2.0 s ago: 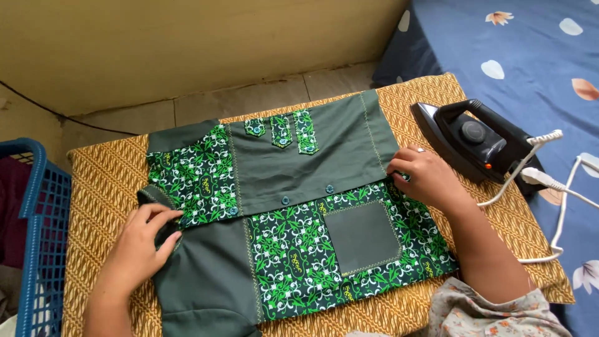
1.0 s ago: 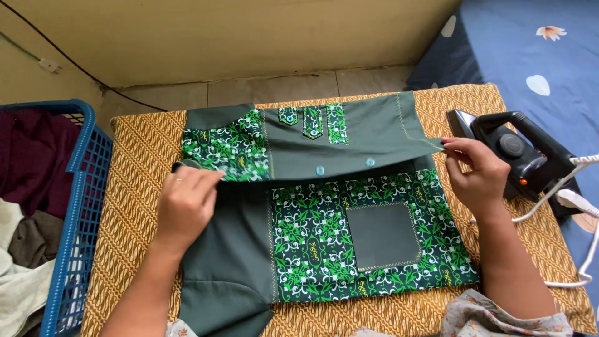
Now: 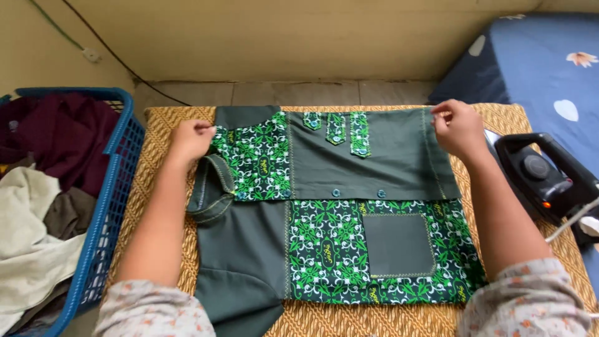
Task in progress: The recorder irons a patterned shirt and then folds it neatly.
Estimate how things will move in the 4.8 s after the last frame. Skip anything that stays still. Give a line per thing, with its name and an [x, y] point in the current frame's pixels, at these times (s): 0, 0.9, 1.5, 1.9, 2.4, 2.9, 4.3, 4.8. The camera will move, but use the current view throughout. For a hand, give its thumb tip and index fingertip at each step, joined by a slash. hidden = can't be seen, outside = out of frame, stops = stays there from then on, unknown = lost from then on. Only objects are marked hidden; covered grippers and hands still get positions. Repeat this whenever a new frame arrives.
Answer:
left hand: [215, 132]/[209, 127] [220, 131]/[202, 136] [213, 154]/[193, 156] [288, 215]/[293, 199] [284, 209]/[290, 195] [289, 211]/[294, 203] [312, 155]/[283, 121] [270, 161]/[244, 131]
right hand: [437, 114]/[433, 112] [420, 103]/[426, 104] [406, 145]/[409, 126] [391, 198]/[389, 188] [415, 198]/[412, 195] [440, 194]/[433, 189] [386, 142]/[407, 116] [398, 167]/[417, 136]

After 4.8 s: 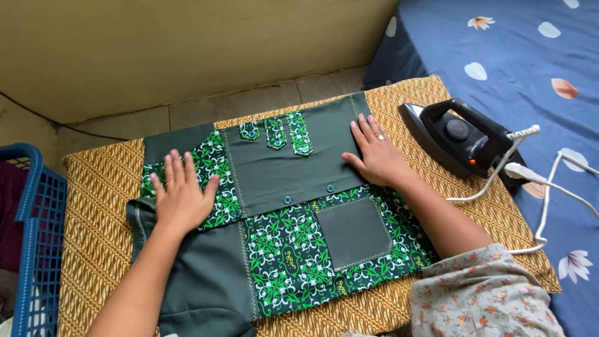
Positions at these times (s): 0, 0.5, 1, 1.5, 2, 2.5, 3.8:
black iron with white cord: [457, 138] [462, 135] [421, 136] [394, 139] [387, 132] [387, 125] [401, 116]
left hand: [217, 177]/[184, 152] [196, 195]/[174, 172] [251, 213]/[245, 178] stops
right hand: [344, 156]/[355, 122] [446, 108]/[468, 92] [414, 100]/[436, 97] [382, 104]/[403, 107] [378, 94]/[396, 99] [375, 87]/[397, 88] [386, 82]/[410, 81]

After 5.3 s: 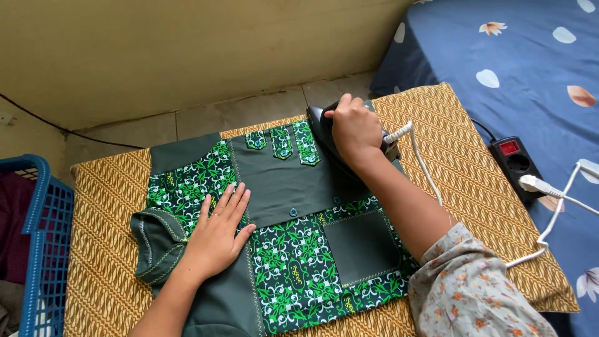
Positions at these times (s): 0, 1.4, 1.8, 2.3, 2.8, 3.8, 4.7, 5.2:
black iron with white cord: [346, 140] [372, 126] [354, 112] [389, 141] [381, 124] [384, 144] [353, 140] [311, 130]
right hand: [326, 111]/[349, 108] [351, 99]/[375, 94] [334, 85]/[355, 79] [373, 118]/[394, 108] [364, 100]/[385, 92] [370, 140]/[374, 120] [337, 122]/[351, 107] [290, 116]/[304, 101]

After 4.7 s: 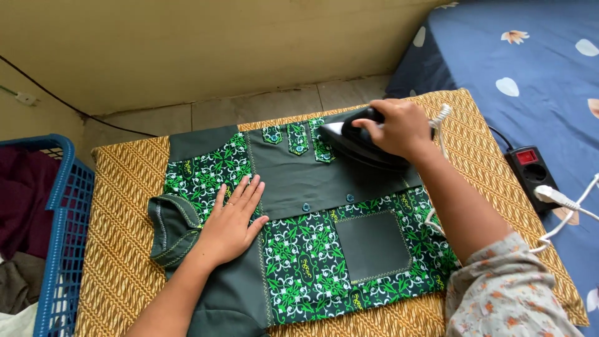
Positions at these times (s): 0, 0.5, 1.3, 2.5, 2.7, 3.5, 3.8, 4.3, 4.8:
black iron with white cord: [373, 140] [330, 127] [340, 128] [372, 162] [362, 167] [409, 154] [410, 152] [390, 157] [422, 162]
right hand: [357, 120]/[372, 107] [310, 112]/[325, 98] [319, 110]/[335, 98] [355, 162]/[363, 144] [346, 168]/[353, 150] [396, 151]/[402, 135] [398, 149]/[404, 131] [369, 151]/[389, 142] [395, 138]/[428, 136]

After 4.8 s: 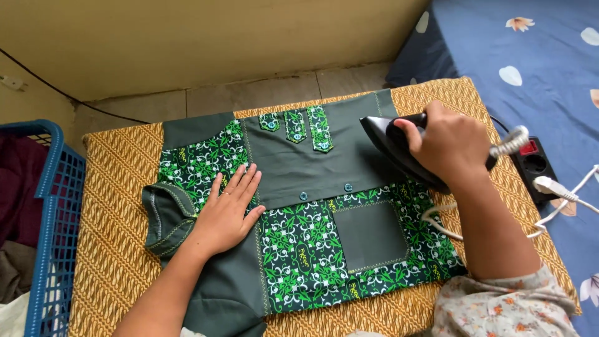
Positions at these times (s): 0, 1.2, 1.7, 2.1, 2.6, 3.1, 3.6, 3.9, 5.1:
black iron with white cord: [423, 150] [391, 188] [306, 170] [290, 160] [308, 163] [384, 149] [377, 158] [375, 152] [290, 143]
left hand: [263, 209]/[257, 173] [261, 208]/[256, 171] [258, 216]/[250, 179] [255, 218]/[249, 182] [256, 216]/[255, 180] [236, 218]/[233, 179] [189, 220]/[213, 182] [174, 222]/[210, 190] [241, 188]/[212, 156]
right hand: [396, 125]/[430, 123] [369, 163]/[404, 161] [274, 156]/[305, 143] [258, 139]/[285, 129] [282, 150]/[311, 136] [361, 120]/[395, 109] [351, 128]/[384, 126] [352, 124]/[382, 121] [263, 121]/[288, 115]

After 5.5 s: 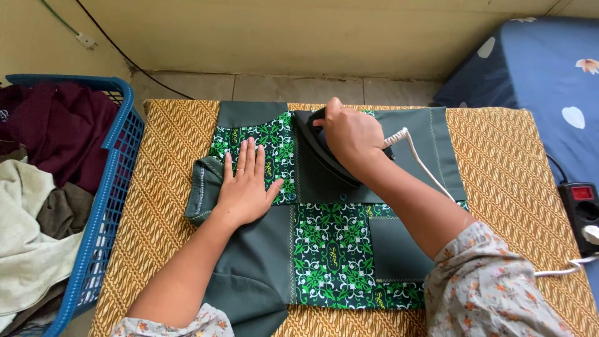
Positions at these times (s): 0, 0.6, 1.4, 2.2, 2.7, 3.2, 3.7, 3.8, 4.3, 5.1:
black iron with white cord: [339, 147] [390, 166] [330, 158] [323, 157] [322, 154] [326, 163] [353, 188] [356, 192] [437, 192] [359, 167]
left hand: [280, 181]/[257, 145] [279, 181]/[256, 146] [279, 181]/[256, 145] [278, 181]/[256, 144] [278, 181]/[256, 145] [278, 181]/[256, 144] [278, 180]/[255, 144] [278, 181]/[255, 143] [282, 182]/[265, 147] [293, 195]/[261, 152]
right hand: [315, 119]/[340, 118] [368, 140]/[398, 132] [312, 126]/[335, 130] [304, 124]/[329, 127] [312, 117]/[325, 125] [315, 126]/[330, 132] [339, 154]/[364, 159] [343, 158]/[368, 163] [427, 177]/[454, 168] [340, 170]/[355, 152]

